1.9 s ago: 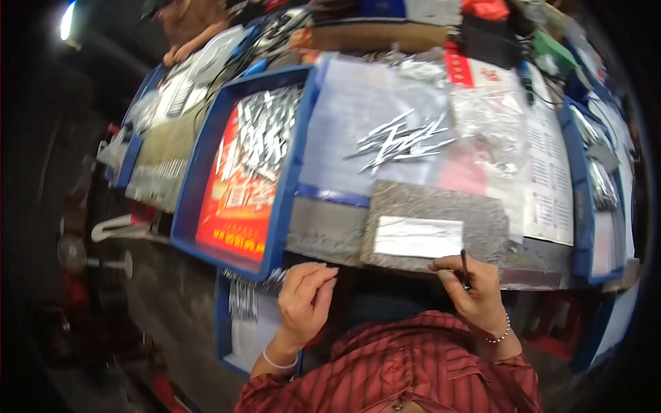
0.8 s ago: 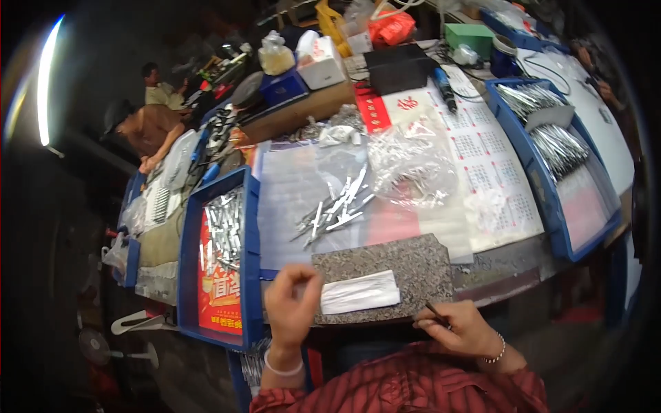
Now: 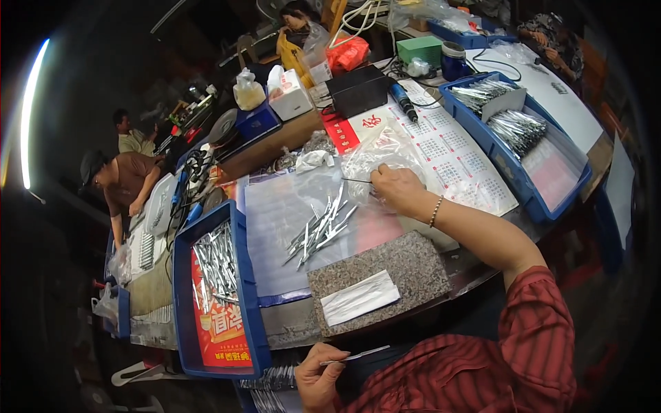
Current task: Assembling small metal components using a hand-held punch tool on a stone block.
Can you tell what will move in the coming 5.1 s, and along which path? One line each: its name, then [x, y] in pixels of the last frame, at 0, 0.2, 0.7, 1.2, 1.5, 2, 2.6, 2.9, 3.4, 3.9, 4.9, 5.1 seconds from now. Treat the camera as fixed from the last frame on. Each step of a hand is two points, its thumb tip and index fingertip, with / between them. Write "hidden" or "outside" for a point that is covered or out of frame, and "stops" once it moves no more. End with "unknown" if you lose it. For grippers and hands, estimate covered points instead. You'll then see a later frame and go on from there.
dark-handled screwdriver-like punch tool: [367, 183] [363, 186] [377, 181] [413, 171] [413, 229] [421, 271] [440, 298] [415, 324] [419, 338] [411, 340] [340, 287] [355, 255]
slim silver metal piece: [356, 355] [361, 354] [368, 349] [381, 343] [393, 322] [392, 318] [385, 324] [382, 324] [379, 326] [376, 327] [379, 331] [374, 312]
small white insert strip: hidden hidden hidden [400, 170] [402, 244] [407, 293] [389, 311] [374, 320] [370, 321] [371, 325] hidden hidden
left hand: [343, 357]/[349, 355] [350, 353]/[356, 350] [358, 347]/[360, 343] [371, 339]/[371, 331] [380, 315]/[382, 304] [381, 310]/[386, 305] [355, 313]/[363, 302] [352, 314]/[366, 303] [350, 318]/[365, 309] [359, 322]/[366, 315] [359, 339]/[354, 334] [356, 325]/[352, 320]
right hand: [385, 189]/[384, 183] [382, 189]/[380, 184] [394, 188]/[392, 182] [401, 183]/[395, 173] [394, 262]/[398, 253] [398, 304]/[399, 294] [411, 317]/[400, 310] [404, 328]/[388, 318] [399, 332]/[384, 320] [400, 337]/[385, 328] [359, 288]/[340, 280] [363, 271]/[351, 260]

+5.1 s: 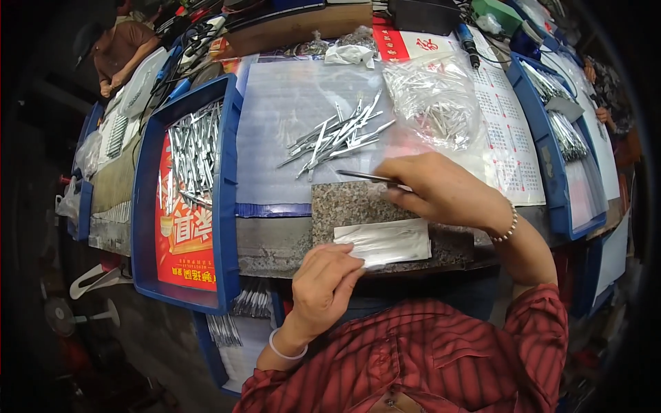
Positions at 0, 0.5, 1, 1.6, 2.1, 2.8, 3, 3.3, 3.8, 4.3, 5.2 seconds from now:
dark-handled screwdriver-like punch tool: [387, 182] [445, 238] [499, 245] [474, 244] [430, 257] [403, 290] [430, 255] [478, 251] [443, 276] [453, 260] [470, 214]
slim silver metal piece: [387, 261] [397, 256] [398, 256] [399, 256] [380, 262] [375, 260] [374, 260] [391, 251] [373, 256] [390, 252] [223, 345]
left hand: [360, 271]/[359, 265] [367, 266]/[368, 261] [368, 267]/[372, 257] [371, 270]/[376, 260] [363, 272]/[365, 260] [354, 275]/[356, 260] [354, 268]/[357, 257] [356, 263]/[357, 255] [354, 263]/[357, 253] [355, 262]/[357, 254] [232, 346]/[230, 346]
right hand: [392, 206]/[381, 187] [438, 247]/[437, 242] [474, 242]/[463, 236] [439, 247]/[436, 229] [392, 262]/[399, 254] [374, 283]/[384, 268] [389, 261]/[392, 246] [477, 250]/[444, 232] [404, 270]/[389, 248] [428, 257]/[429, 246] [458, 222]/[442, 223]

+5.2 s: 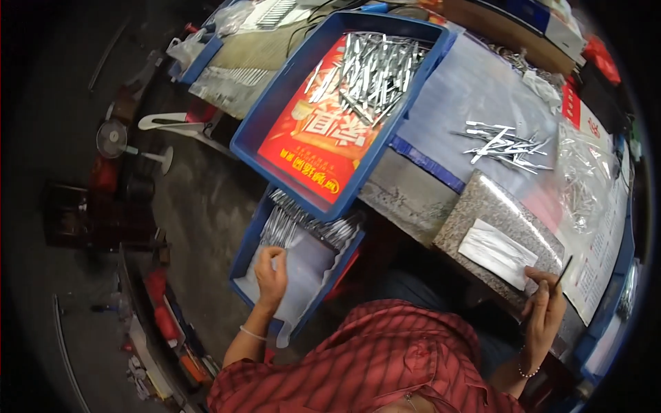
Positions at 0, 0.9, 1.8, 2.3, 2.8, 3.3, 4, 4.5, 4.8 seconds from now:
dark-handled screwdriver-like punch tool: [556, 284] [529, 276] [528, 289] [525, 288] [546, 313] [560, 302] [555, 174] [578, 286] [537, 304]
slim silver metal piece: hidden hidden hidden hidden [514, 311] [488, 295] [461, 293] [497, 299] [501, 310]
left hand: [282, 255]/[280, 253] [428, 283]/[443, 257] [471, 129]/[465, 123] [492, 148]/[484, 142] [496, 312]/[507, 304] [475, 280]/[483, 275] [456, 279]/[463, 281] [498, 272]/[506, 272] [504, 278]/[513, 280]
right hand: [545, 283]/[534, 275] [515, 283]/[515, 276] [513, 290]/[511, 287] [512, 291]/[513, 284] [513, 321]/[515, 309] [540, 300]/[542, 294] [564, 191]/[566, 186] [550, 280]/[553, 273] [511, 304]/[511, 296]

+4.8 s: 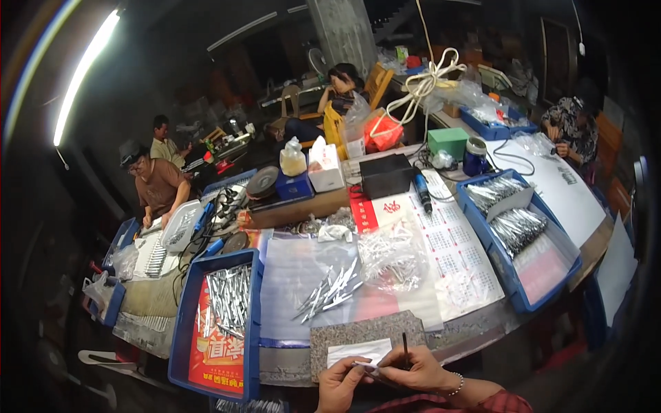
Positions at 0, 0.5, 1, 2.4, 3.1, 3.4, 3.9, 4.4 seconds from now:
dark-handled screwdriver-like punch tool: [406, 354] [435, 392] outside [398, 343] [399, 351] [378, 357] [362, 372] [376, 348]
slim silver metal piece: [380, 379] [382, 399] outside [368, 358] [366, 361] [354, 364] stops
small white insert strip: [368, 366] [386, 389] outside hidden hidden hidden hidden hidden
left hand: [361, 365]/[369, 361] [358, 388]/[371, 381] outside/[363, 411] [349, 367]/[348, 361] [350, 368]/[349, 361] [345, 370]/[345, 360] [337, 372]/[339, 360] [338, 365]/[336, 360]
right hand: [383, 371]/[379, 368] [404, 399]/[398, 392] outside [394, 349]/[392, 346] [378, 359]/[377, 349] [354, 364]/[359, 358] [340, 373]/[344, 365] [365, 346]/[357, 347]

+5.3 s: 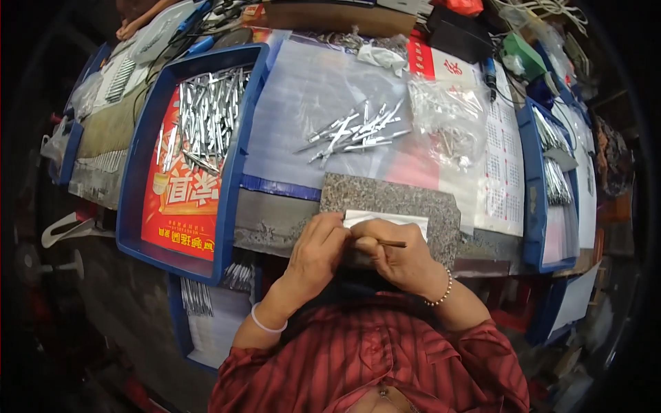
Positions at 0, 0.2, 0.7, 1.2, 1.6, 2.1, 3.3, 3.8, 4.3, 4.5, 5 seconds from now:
dark-handled screwdriver-like punch tool: [380, 242] [439, 235] [476, 241] [471, 232] [471, 232] [419, 243] hidden hidden hidden hidden [491, 217]
slim silver metal piece: [370, 245] [371, 247] [380, 247] [379, 243] [320, 281] [265, 291] hidden hidden hidden hidden hidden
left hand: [341, 244]/[346, 236] [345, 248]/[348, 240] [343, 251]/[346, 242] [346, 248]/[348, 240] [292, 292]/[285, 290] [249, 309]/[244, 310] [468, 207]/[449, 189] [607, 180]/[598, 141] [569, 146]/[554, 126] [567, 165]/[553, 144] [468, 274]/[476, 262]
right hand: [355, 246]/[362, 244] [418, 229]/[401, 229] [477, 236]/[445, 237] [471, 221]/[441, 228] [464, 221]/[444, 224] [393, 250]/[389, 253] [449, 42]/[445, 44] [499, 36]/[490, 35] [292, 364]/[292, 343] [308, 250]/[309, 228] [455, 243]/[447, 225]

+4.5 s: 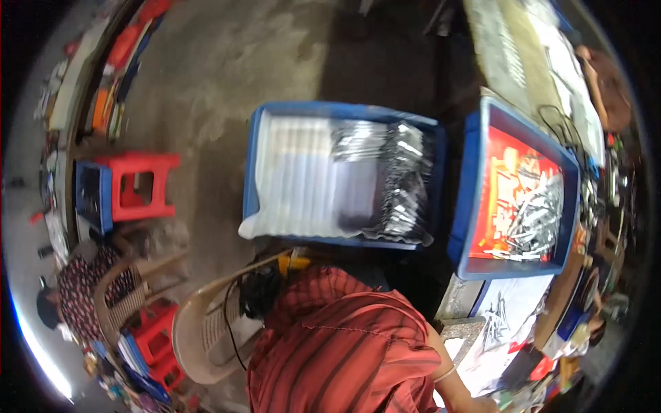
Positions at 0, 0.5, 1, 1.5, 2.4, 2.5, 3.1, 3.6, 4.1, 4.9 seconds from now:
dark-handled screwdriver-like punch tool: hidden [447, 408] [402, 405] [392, 399] [406, 396] [408, 397] [479, 358] [478, 374] [425, 400] [402, 389]
slim silver metal piece: hidden hidden hidden hidden [401, 377] [400, 380] [405, 378] [411, 372] [408, 376] [418, 370]
small white insert strip: hidden hidden hidden hidden hidden hidden hidden hidden [426, 388] [421, 367]
left hand: outside [434, 412]/outside [498, 325]/[501, 324] [513, 293]/[514, 287] [397, 378]/[405, 380] [395, 378]/[402, 381] [409, 371]/[413, 372] [417, 366]/[420, 367] [419, 370]/[422, 371] [432, 361]/[431, 362]
right hand: [459, 328]/[463, 317] [439, 395]/[442, 385] [404, 395]/[405, 391] [391, 394]/[393, 391] [405, 387]/[407, 381] [404, 387]/[405, 381] [469, 362]/[469, 361] [463, 376]/[465, 375] [423, 386]/[429, 386] [407, 377]/[420, 375]

